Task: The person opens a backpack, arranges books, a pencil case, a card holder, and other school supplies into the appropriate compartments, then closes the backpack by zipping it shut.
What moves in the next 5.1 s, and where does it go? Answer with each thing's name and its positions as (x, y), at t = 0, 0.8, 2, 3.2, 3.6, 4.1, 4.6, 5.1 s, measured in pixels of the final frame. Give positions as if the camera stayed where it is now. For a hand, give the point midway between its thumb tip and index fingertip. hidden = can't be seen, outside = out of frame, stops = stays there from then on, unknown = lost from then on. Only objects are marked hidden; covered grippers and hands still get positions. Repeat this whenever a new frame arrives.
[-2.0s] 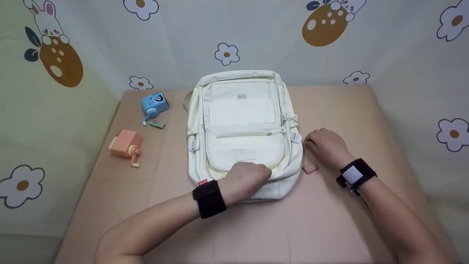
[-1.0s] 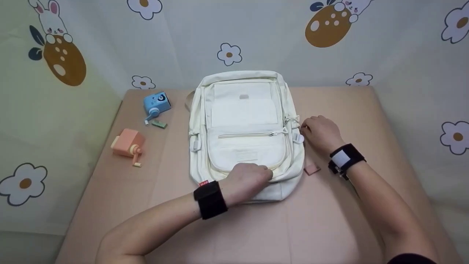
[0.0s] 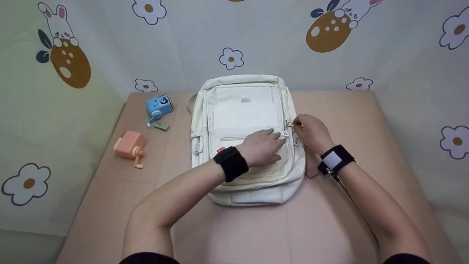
right hand: (291, 128) (291, 133) (293, 148) (300, 165) (298, 160) (298, 158) (301, 169) (293, 174)

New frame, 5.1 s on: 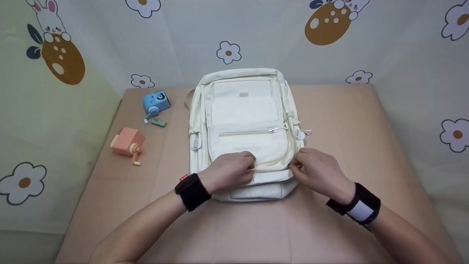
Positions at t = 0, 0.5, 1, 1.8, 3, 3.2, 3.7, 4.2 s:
left hand: (246, 173) (228, 180) (227, 174) (226, 178) (216, 171) stops
right hand: (292, 170) (294, 168) (285, 174) (274, 177) (247, 182) (237, 182) (243, 181) (266, 176)

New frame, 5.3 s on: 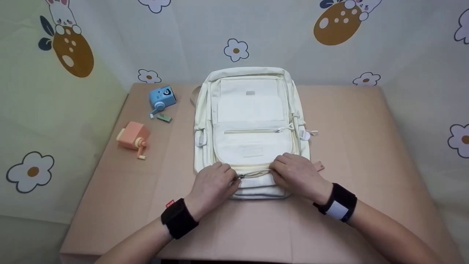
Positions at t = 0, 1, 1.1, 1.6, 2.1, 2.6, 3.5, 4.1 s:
left hand: (233, 181) (213, 177) (213, 177) (215, 178) (212, 174) (206, 165) (202, 157) (202, 157)
right hand: (270, 173) (266, 174) (262, 173) (243, 178) (243, 178) (243, 178) (232, 179) (231, 174)

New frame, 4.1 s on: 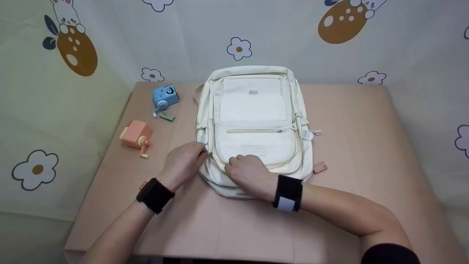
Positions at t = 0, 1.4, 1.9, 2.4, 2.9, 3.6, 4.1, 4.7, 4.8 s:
left hand: (204, 156) (203, 136) (204, 127) (204, 121) (214, 138) (224, 126) (222, 104) (221, 88) (220, 88)
right hand: (232, 173) (233, 173) (232, 173) (233, 174) (232, 162) (266, 134) (289, 115) (284, 106) (283, 105)

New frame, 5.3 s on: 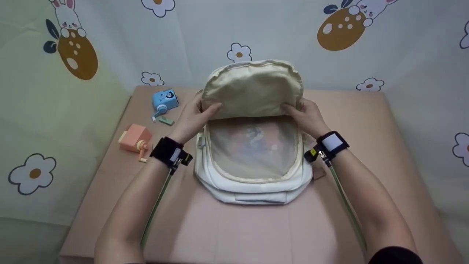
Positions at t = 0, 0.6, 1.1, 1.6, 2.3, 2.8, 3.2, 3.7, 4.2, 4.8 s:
pink crank pencil sharpener: (135, 139) (135, 139) (138, 136) (159, 133) (259, 141) (272, 140) (272, 135) (270, 125) (270, 125) (272, 129)
left hand: (215, 99) (139, 119) (136, 134) (160, 130) (261, 141) (274, 140) (274, 139) (273, 137) (275, 140) (177, 104)

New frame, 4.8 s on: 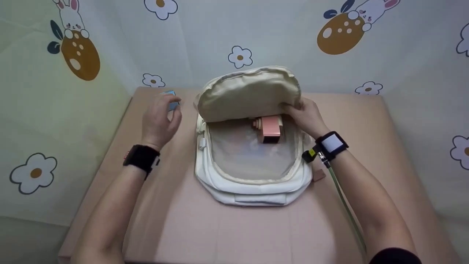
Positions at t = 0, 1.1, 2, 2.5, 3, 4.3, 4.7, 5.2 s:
blue crank pencil sharpener: (171, 103) (163, 99) (150, 107) (141, 118) (141, 120) (165, 133) (181, 135) (179, 139)
left hand: (178, 105) (163, 106) (151, 114) (140, 126) (141, 128) (163, 134) (179, 138) (175, 140)

